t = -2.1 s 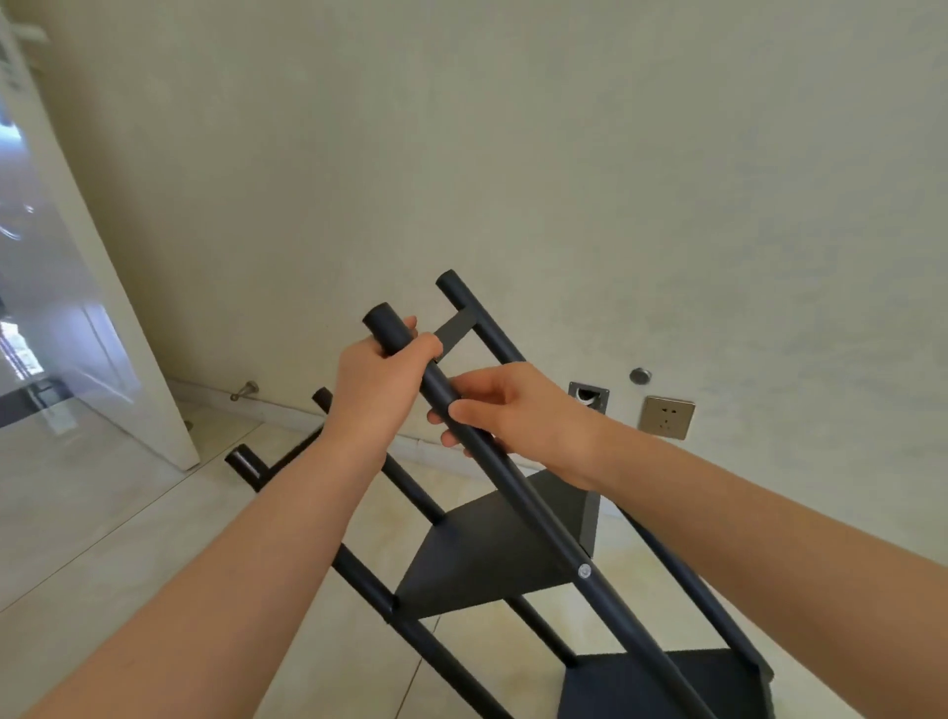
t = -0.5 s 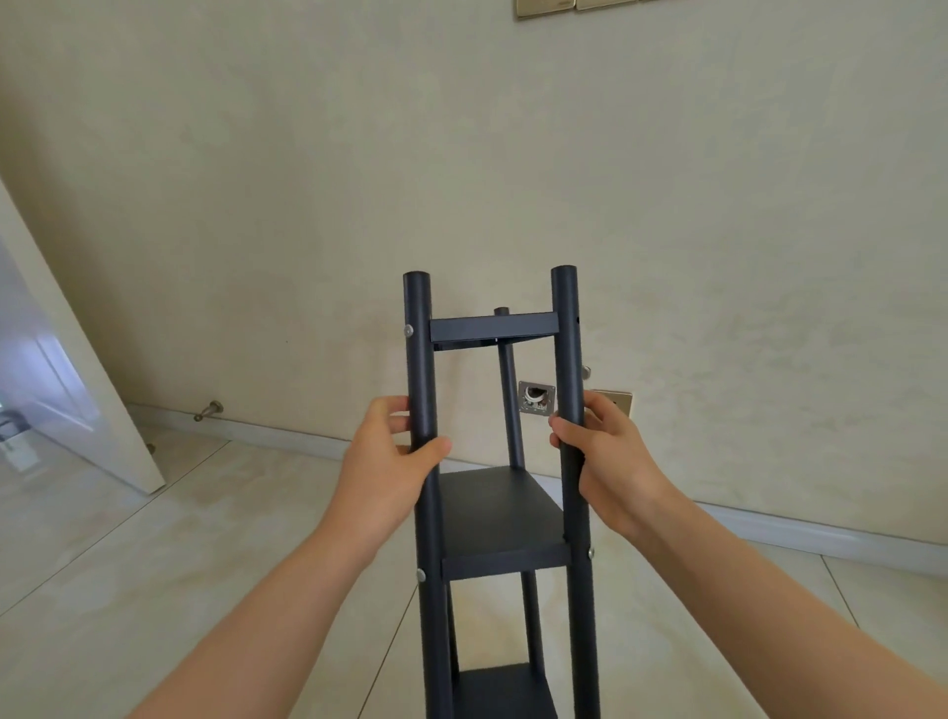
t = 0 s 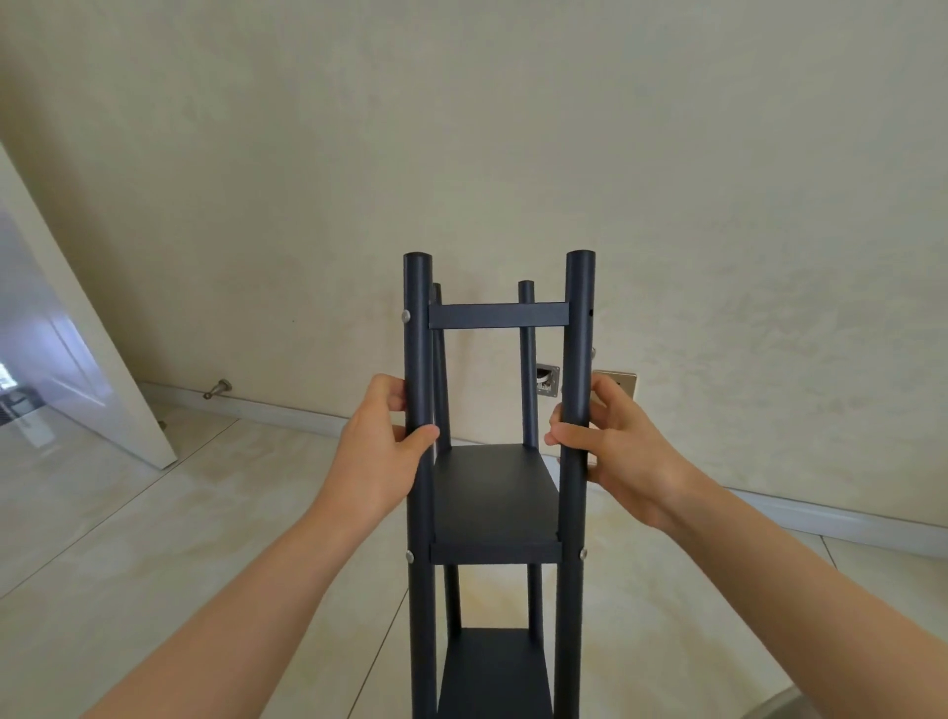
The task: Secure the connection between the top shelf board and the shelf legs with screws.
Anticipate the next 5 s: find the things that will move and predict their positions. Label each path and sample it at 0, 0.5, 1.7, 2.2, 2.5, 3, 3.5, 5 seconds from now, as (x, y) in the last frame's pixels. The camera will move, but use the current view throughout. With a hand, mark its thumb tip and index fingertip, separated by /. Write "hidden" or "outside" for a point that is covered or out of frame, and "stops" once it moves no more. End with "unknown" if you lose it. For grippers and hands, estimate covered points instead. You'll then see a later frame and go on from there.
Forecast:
black three-tier shelf rack: (495, 504) (492, 506) (482, 508) (478, 519) (490, 510) (495, 534) (505, 529) (505, 537)
left hand: (433, 419)/(414, 389) (430, 429)/(408, 400) (409, 495)/(392, 460) (403, 505)/(390, 487) (486, 499)/(492, 499) (524, 439)/(539, 437) (519, 446)/(535, 434) (519, 441)/(531, 424)
right hand: (545, 431)/(553, 393) (542, 448)/(558, 404) (542, 510)/(528, 474) (536, 507)/(532, 491) (614, 405)/(592, 387) (544, 399)/(535, 384) (557, 396)/(542, 392) outside

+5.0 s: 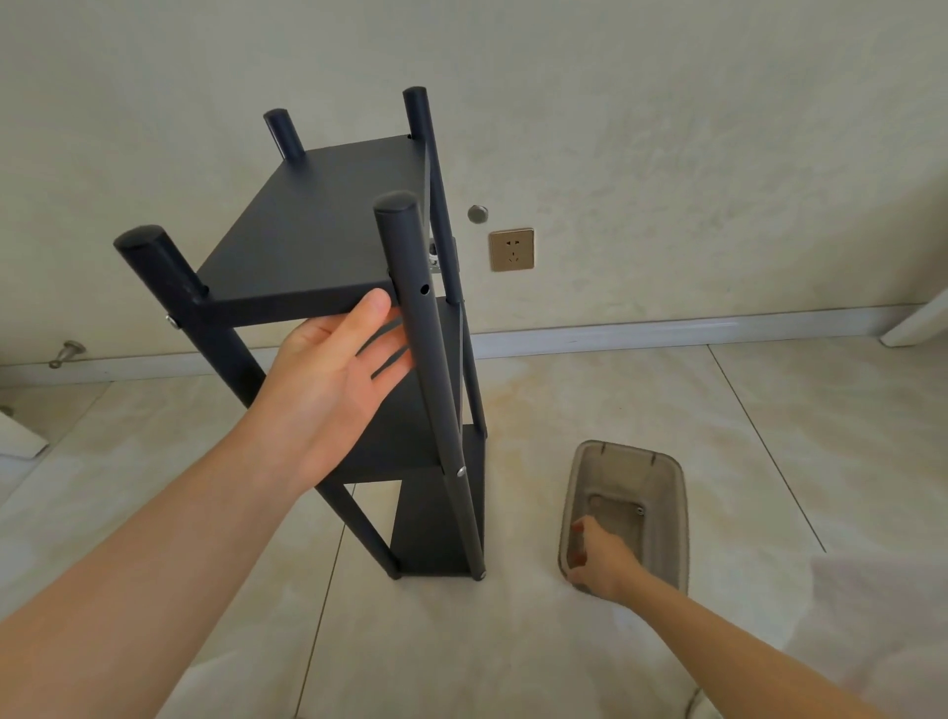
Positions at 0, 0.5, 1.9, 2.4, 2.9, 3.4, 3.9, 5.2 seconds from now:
black three-tier shelf rack: (397, 408) (392, 424) (393, 420) (382, 430) stops
silver bolt: hidden (573, 627) hidden (527, 428) (432, 307) (435, 289) (427, 291) (410, 288)
left hand: (380, 296)/(399, 279) (376, 299)/(394, 282) (387, 303)/(409, 292) (390, 300)/(412, 290) (391, 299)/(404, 304) (388, 300)/(407, 293) stops
right hand: (567, 570)/(577, 537) (551, 585)/(541, 574) (575, 584)/(571, 578) (483, 449)/(494, 451) (463, 329)/(470, 321) (467, 313)/(476, 304) (457, 323)/(470, 314) (435, 302)/(440, 297)

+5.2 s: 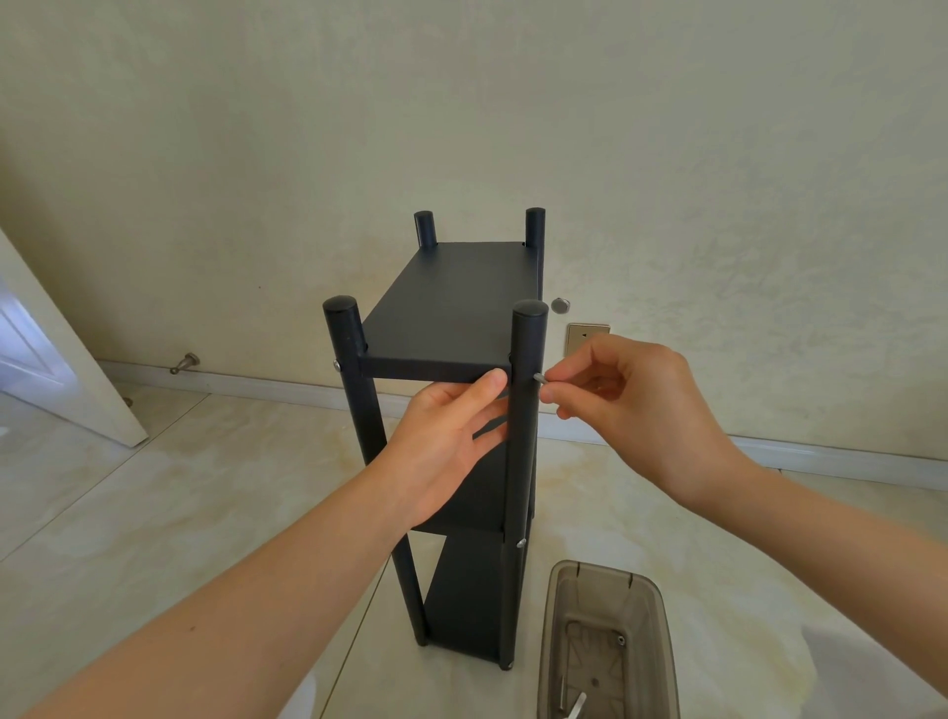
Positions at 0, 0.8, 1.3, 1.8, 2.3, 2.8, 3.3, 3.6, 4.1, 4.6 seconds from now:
black three-tier shelf rack: (477, 486) (479, 488) (479, 491) (480, 491) (478, 488) (467, 489) (435, 472) (435, 483) stops
silver bolt: (539, 378) (538, 379) (537, 378) (537, 379) hidden hidden hidden hidden (473, 380) (469, 383)
left hand: (502, 373)/(518, 371) (504, 374)/(523, 370) (503, 373)/(521, 371) (502, 373)/(521, 372) (500, 369)/(515, 369) (487, 370)/(504, 362) (450, 373)/(433, 395) (490, 402)/(461, 340) (480, 377)/(458, 347) (482, 377)/(475, 332)
right hand: (542, 387)/(548, 385) (537, 391)/(539, 379) (529, 376)/(550, 378) (529, 378)/(544, 377) (518, 370)/(542, 355) (506, 373)/(504, 334) (457, 381)/(464, 339) (466, 385)/(464, 343) (484, 338)/(475, 347) (469, 337)/(443, 356)

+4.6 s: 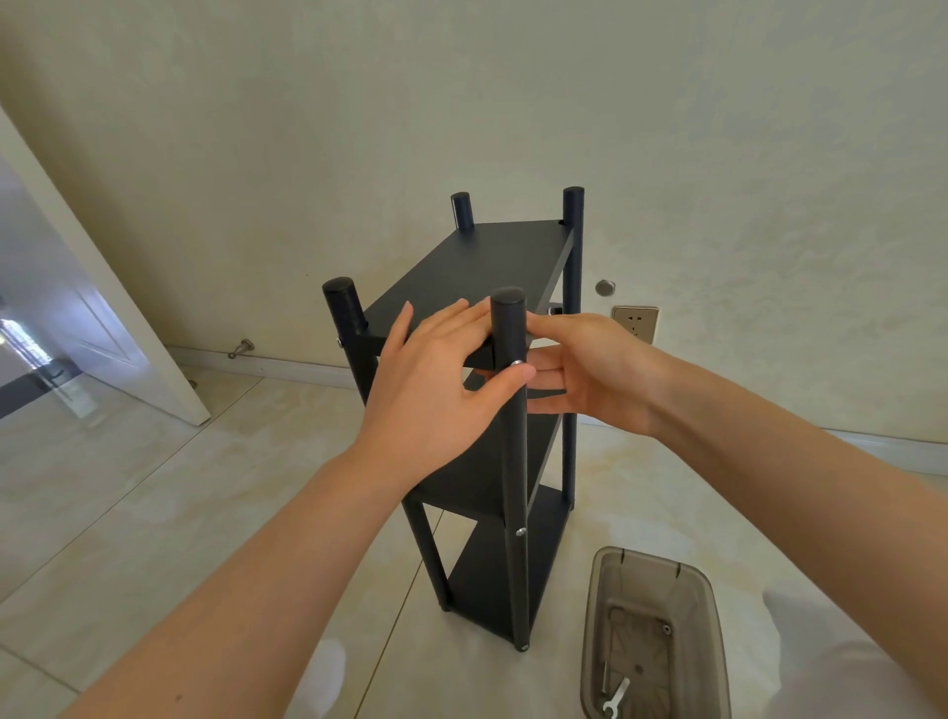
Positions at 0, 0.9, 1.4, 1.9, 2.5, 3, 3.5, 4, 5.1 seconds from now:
black three-tier shelf rack: (483, 461) (499, 447) (525, 434) (525, 430) (529, 427) (530, 425) (529, 426) (509, 440) (406, 433)
small metal nut: hidden outside outside hidden hidden hidden hidden (633, 486) hidden
translucent gray plastic bin: (653, 637) (653, 637) (653, 637) (653, 637) (670, 640) (677, 641) (715, 621) (683, 614) (683, 614)
left hand: (530, 356)/(522, 312) (525, 355)/(511, 341) (530, 350)/(510, 346) (531, 349)/(509, 348) (533, 349)/(508, 348) (530, 351)/(508, 351) (531, 353)/(511, 346) (534, 352)/(520, 333) (366, 309)/(373, 326)
right hand: (516, 317)/(489, 337) (623, 553)/(621, 564) (644, 691)/(643, 679) (652, 709)/(639, 695) (666, 678)/(655, 669) (652, 635)/(661, 635) (687, 589)/(694, 593) (638, 490)/(630, 487) (439, 371)/(433, 395)

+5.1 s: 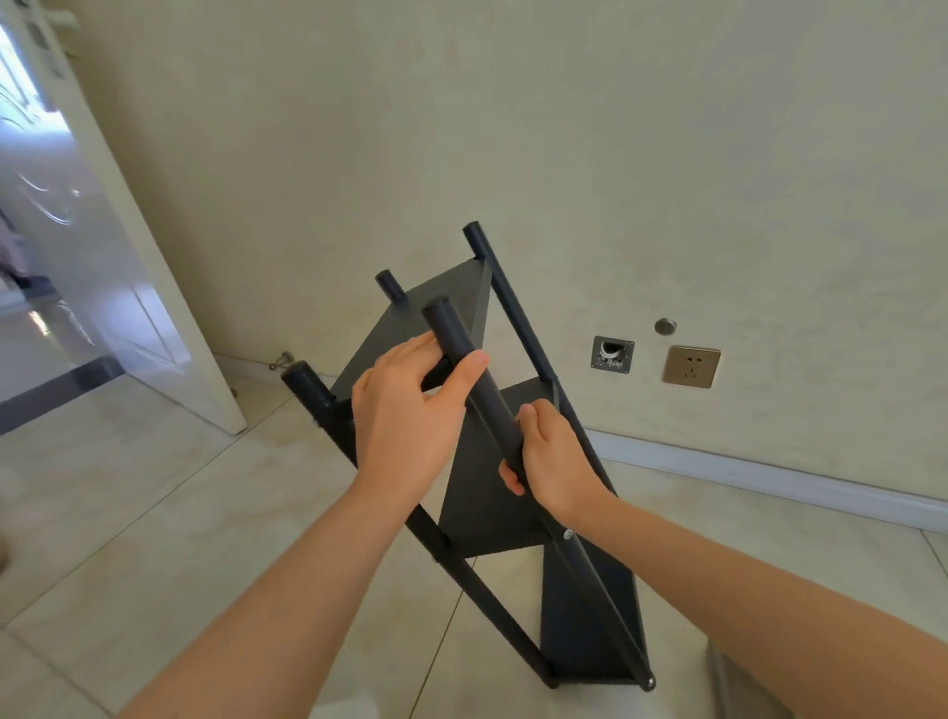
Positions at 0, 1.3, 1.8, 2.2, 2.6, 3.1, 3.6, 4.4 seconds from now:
black three-tier shelf rack: (496, 474) (529, 509) (523, 533) (519, 537) (515, 531) (519, 541) (521, 548) (527, 552)
left hand: (479, 346)/(474, 361) (406, 568)/(409, 553) (415, 632)/(417, 621) (415, 645)/(410, 635) (422, 634)/(404, 633) (426, 636)/(412, 629) (425, 646)/(396, 636) (431, 654)/(423, 579)
right hand: (523, 408)/(516, 433) (487, 543)/(485, 551) (493, 574)/(491, 586) (494, 579)/(494, 597) (460, 517)/(459, 535) (426, 474)/(427, 490) (412, 473)/(413, 489) (409, 478)/(410, 495)

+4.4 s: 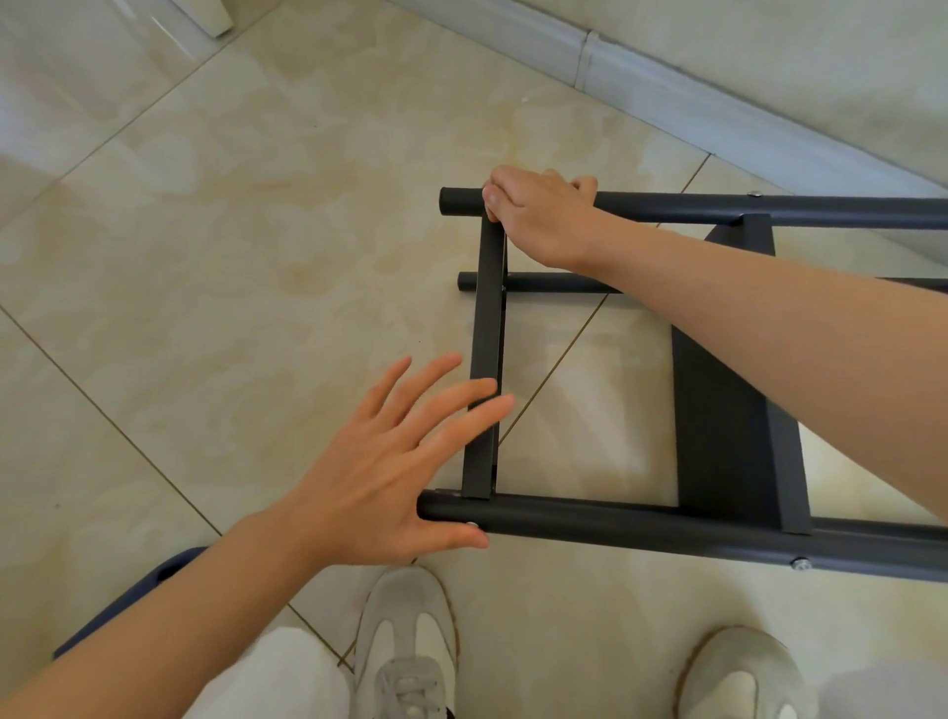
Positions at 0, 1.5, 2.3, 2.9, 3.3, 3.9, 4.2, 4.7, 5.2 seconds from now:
black three-tier shelf rack: (733, 408) (735, 351) stops
small metal nut: hidden (536, 480) (512, 485) (494, 490) (493, 490) hidden hidden hidden hidden
left hand: (495, 527)/(500, 393) (494, 514)/(501, 420) stops
right hand: (499, 178)/(494, 214) (536, 481)/(531, 467) (488, 473)/(483, 484) (483, 475)/(475, 483) (481, 479)/(474, 486) (477, 482)/(476, 498) (475, 485)/(468, 497) (481, 485)/(474, 497) (471, 488)/(460, 498)

